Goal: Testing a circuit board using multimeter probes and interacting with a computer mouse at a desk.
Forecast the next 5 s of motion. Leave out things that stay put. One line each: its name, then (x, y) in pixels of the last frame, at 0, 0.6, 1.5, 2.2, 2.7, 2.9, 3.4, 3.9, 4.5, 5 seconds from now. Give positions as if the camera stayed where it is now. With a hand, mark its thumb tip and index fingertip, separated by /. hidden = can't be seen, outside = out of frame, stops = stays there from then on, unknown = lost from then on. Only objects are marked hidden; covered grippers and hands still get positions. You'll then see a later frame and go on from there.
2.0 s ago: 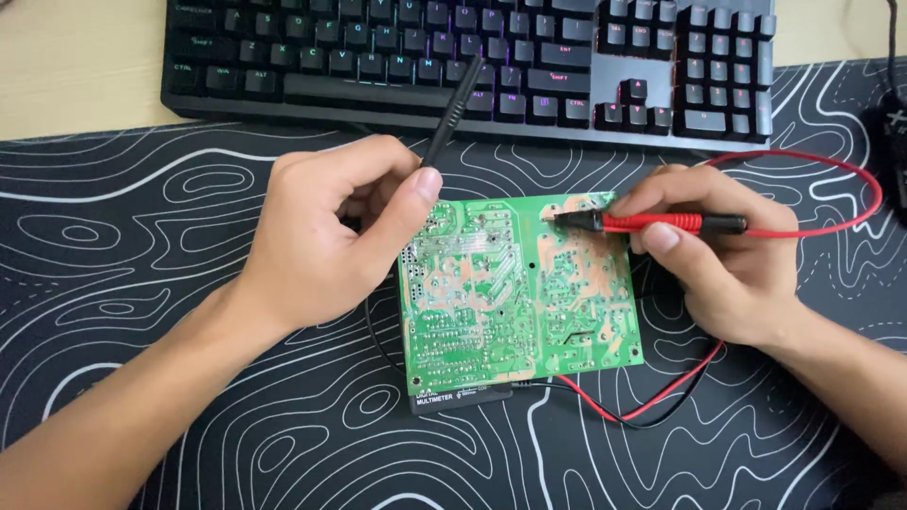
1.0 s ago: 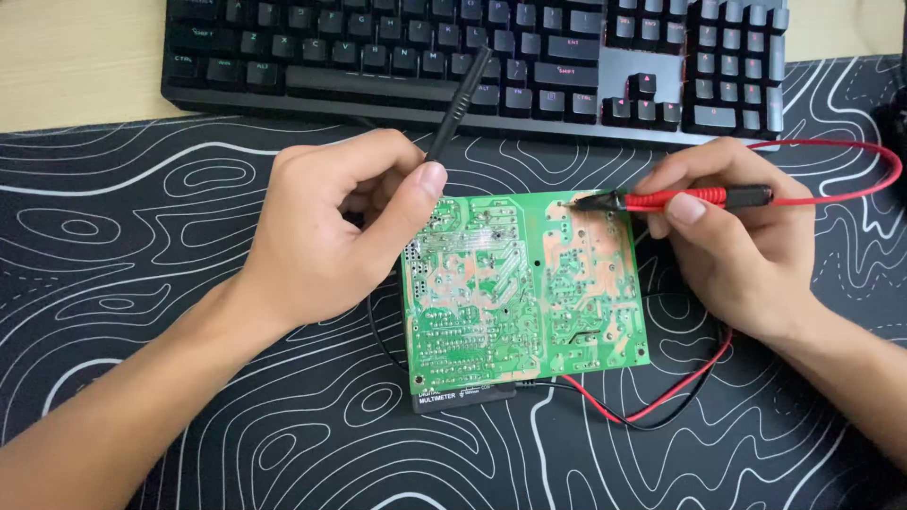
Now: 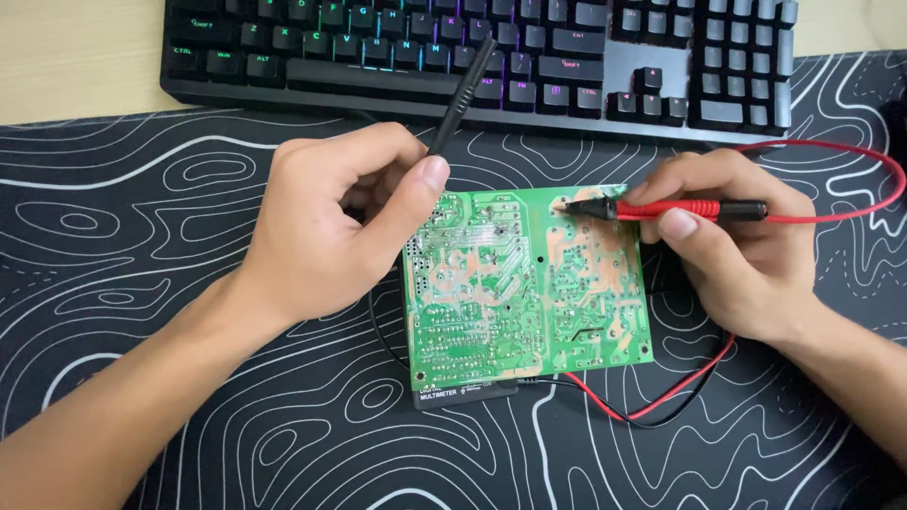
red multimeter probe: (666, 210) (675, 196) (678, 200) (670, 227) (666, 220) (671, 206) (679, 190) (676, 196) (672, 200) (669, 210)
right hand: (667, 211)/(646, 194) (679, 198)/(653, 178) (679, 200)/(655, 182) (670, 229)/(645, 210) (663, 225)/(642, 206) (671, 205)/(649, 188) (681, 189)/(661, 173) (679, 195)/(654, 181) (674, 198)/(646, 185) (672, 212)/(648, 196)

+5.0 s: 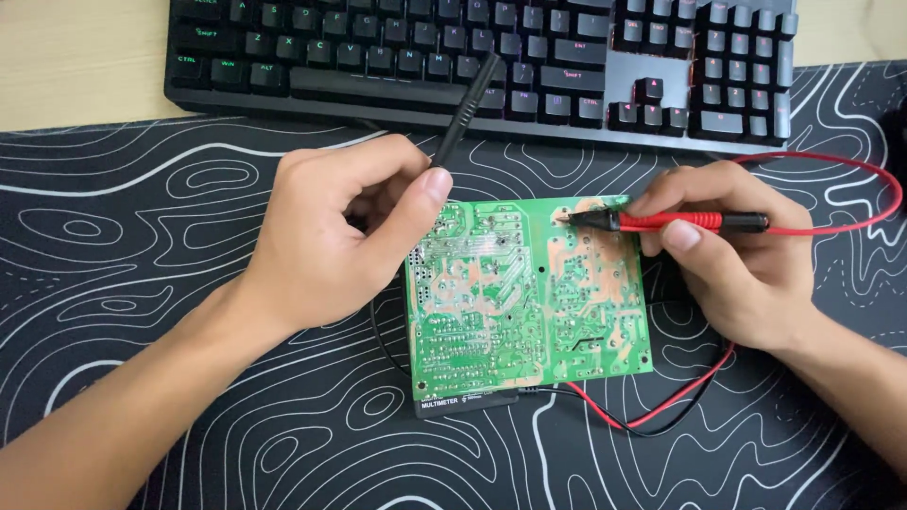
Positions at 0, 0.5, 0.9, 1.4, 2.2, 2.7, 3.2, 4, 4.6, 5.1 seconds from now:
red multimeter probe: (669, 221) (667, 228) (664, 235) (669, 239) (662, 238) (685, 210) (679, 213) (661, 231) (681, 205) (672, 209)
right hand: (671, 224)/(648, 207) (671, 234)/(647, 215) (663, 241)/(640, 219) (659, 249)/(652, 220) (650, 247)/(645, 219) (681, 213)/(667, 193) (677, 218)/(660, 196) (657, 239)/(645, 208) (684, 210)/(665, 189) (670, 215)/(652, 194)

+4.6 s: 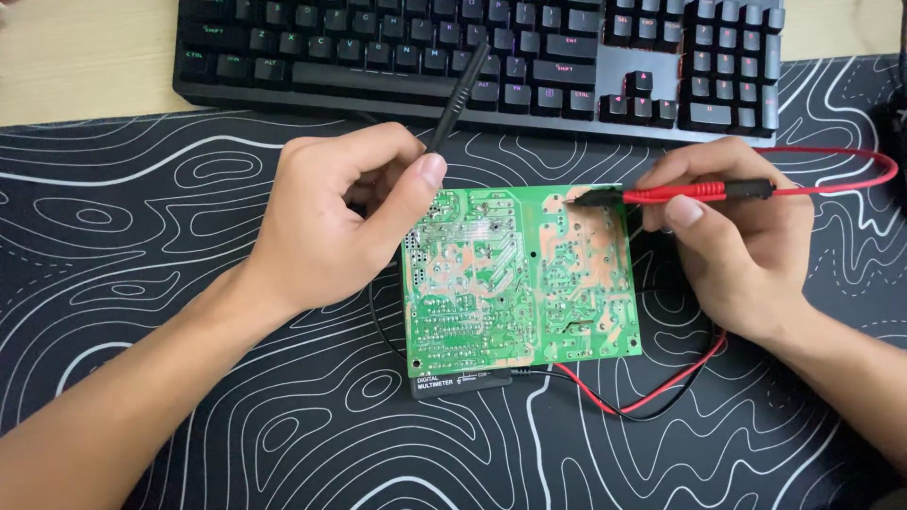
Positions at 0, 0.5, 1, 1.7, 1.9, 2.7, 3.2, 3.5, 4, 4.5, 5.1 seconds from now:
red multimeter probe: (672, 194) (663, 198) (663, 195) (669, 191) (651, 196) (654, 205) (653, 207) (678, 212) (674, 237) (691, 215) (685, 255)
black multimeter probe: (449, 118) (449, 118) (448, 113) (435, 145) (425, 171) (426, 185) (431, 197) (402, 220) (368, 221) (476, 157) (461, 165)
green circuit board: (519, 279) (519, 279) (519, 279) (523, 299) (530, 314) (519, 298) (519, 300) (518, 295) (509, 309) (522, 313) (520, 319)
left hand: (436, 164)/(412, 210) (437, 165)/(413, 211) (437, 163)/(413, 209) (431, 186)/(394, 232) (422, 225)/(382, 269) (426, 235)/(403, 275) (426, 257)/(414, 252) (413, 269)/(418, 259) (384, 261)/(378, 279) (450, 205)/(452, 217) (443, 217)/(427, 237)
right hand: (674, 198)/(657, 179) (660, 203)/(643, 184) (667, 201)/(642, 182) (666, 195)/(646, 179) (650, 196)/(630, 180) (663, 210)/(638, 200) (667, 211)/(641, 200) (690, 224)/(663, 203) (676, 250)/(647, 227) (698, 219)/(667, 202) (674, 265)/(646, 239)

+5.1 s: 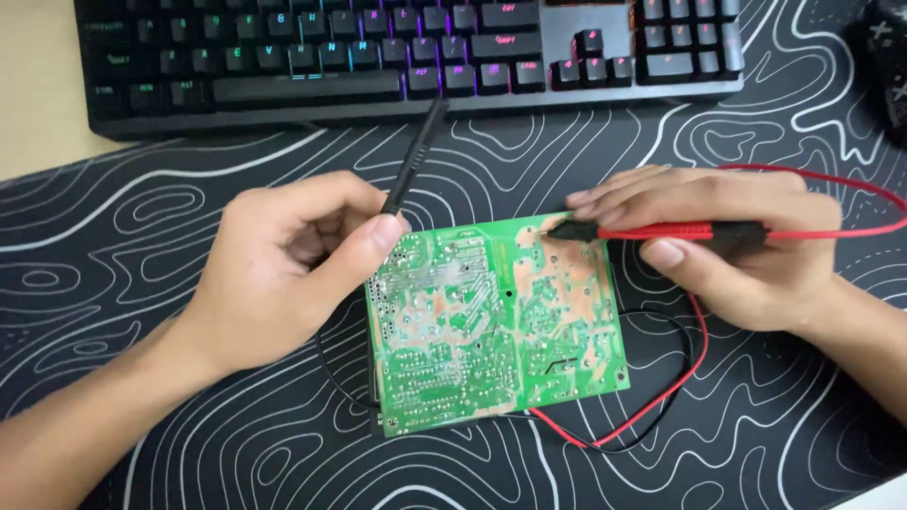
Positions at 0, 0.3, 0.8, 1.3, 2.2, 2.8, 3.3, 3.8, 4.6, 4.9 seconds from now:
red multimeter probe: (656, 231) (645, 260) (658, 276) (629, 265) (620, 273) (636, 265) (627, 266) (622, 274) (643, 255) (642, 130)
black multimeter probe: (408, 170) (414, 173) (403, 160) (418, 170) (422, 170) (428, 170) (429, 172) (431, 170) (442, 170) (443, 178)
left hand: (397, 229)/(386, 250) (401, 235)/(397, 244) (374, 197)/(407, 250) (387, 210)/(405, 252) (390, 210)/(403, 258) (394, 213)/(405, 257) (397, 211)/(384, 267) (398, 210)/(395, 263) (401, 217)/(406, 259) (397, 228)/(406, 262)
right hand: (645, 244)/(614, 219) (629, 282)/(611, 244) (656, 289)/(601, 249) (633, 279)/(583, 237) (626, 293)/(571, 246) (637, 274)/(585, 236) (631, 282)/(580, 238) (627, 293)/(571, 249) (639, 268)/(571, 226) (610, 181)/(605, 161)

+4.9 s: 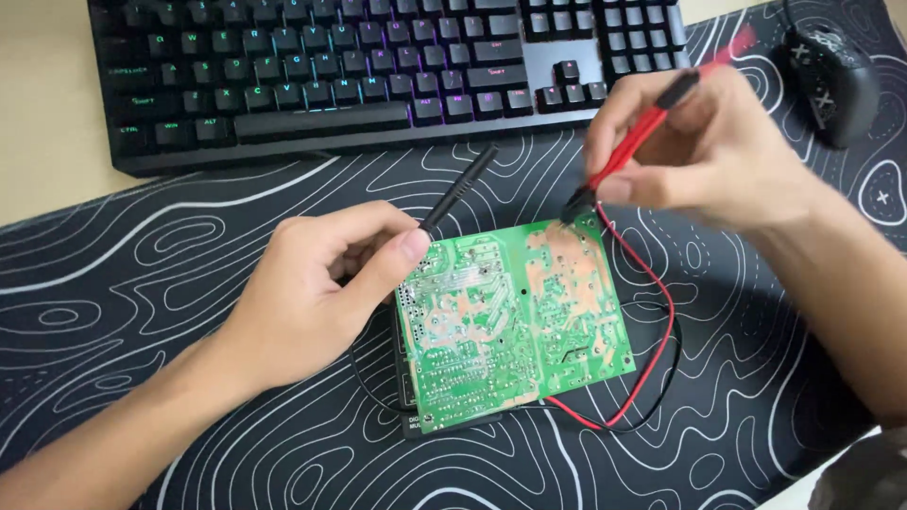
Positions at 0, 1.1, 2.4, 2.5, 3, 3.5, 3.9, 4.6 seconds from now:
red multimeter probe: (632, 143) (650, 239) (650, 237) (650, 237) (654, 176) (599, 167) (587, 158) (596, 157)
black multimeter probe: (453, 195) (437, 188) (437, 188) (437, 188) (384, 178) (363, 182) (361, 177) (369, 181)
left hand: (420, 242)/(425, 274) (387, 292)/(388, 205) (646, 401)/(648, 250) (451, 247)/(437, 159) (422, 196)/(409, 210) (417, 198)/(414, 210) (423, 202)/(415, 218) (426, 204)/(415, 225)
right hand: (603, 189)/(596, 172) (664, 405)/(651, 366) (585, 388)/(614, 353) (604, 275)/(662, 243) (622, 206)/(623, 209) (580, 183)/(569, 174) (572, 172)/(561, 168) (586, 169)/(567, 170)

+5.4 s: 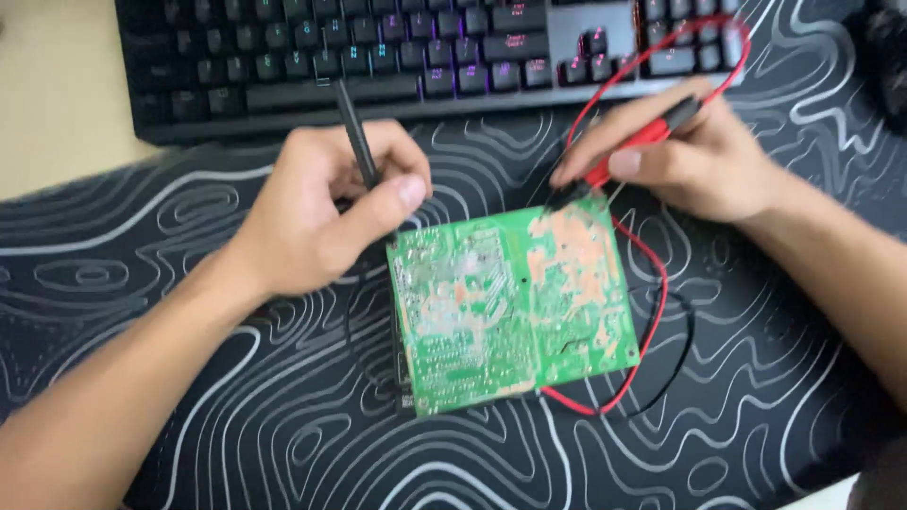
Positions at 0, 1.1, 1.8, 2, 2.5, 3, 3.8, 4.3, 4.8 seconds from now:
red multimeter probe: (629, 150) (636, 180) (633, 180) (637, 176) (633, 183) (636, 177) (620, 165) (617, 177) (628, 175)
left hand: (426, 187)/(420, 206) (433, 201)/(426, 215) (436, 206)/(427, 215) (436, 205)/(427, 215) (436, 206)/(427, 215) (439, 209)/(428, 216) (430, 181)/(432, 184) (434, 190)/(434, 190) (433, 190)/(426, 203)
right hand: (604, 165)/(568, 170) (584, 205)/(557, 204) (581, 204)/(555, 206) (586, 197)/(561, 205) (580, 204)/(554, 209) (583, 195)/(559, 202) (567, 190)/(539, 195) (568, 196)/(538, 202) (575, 197)/(550, 209)

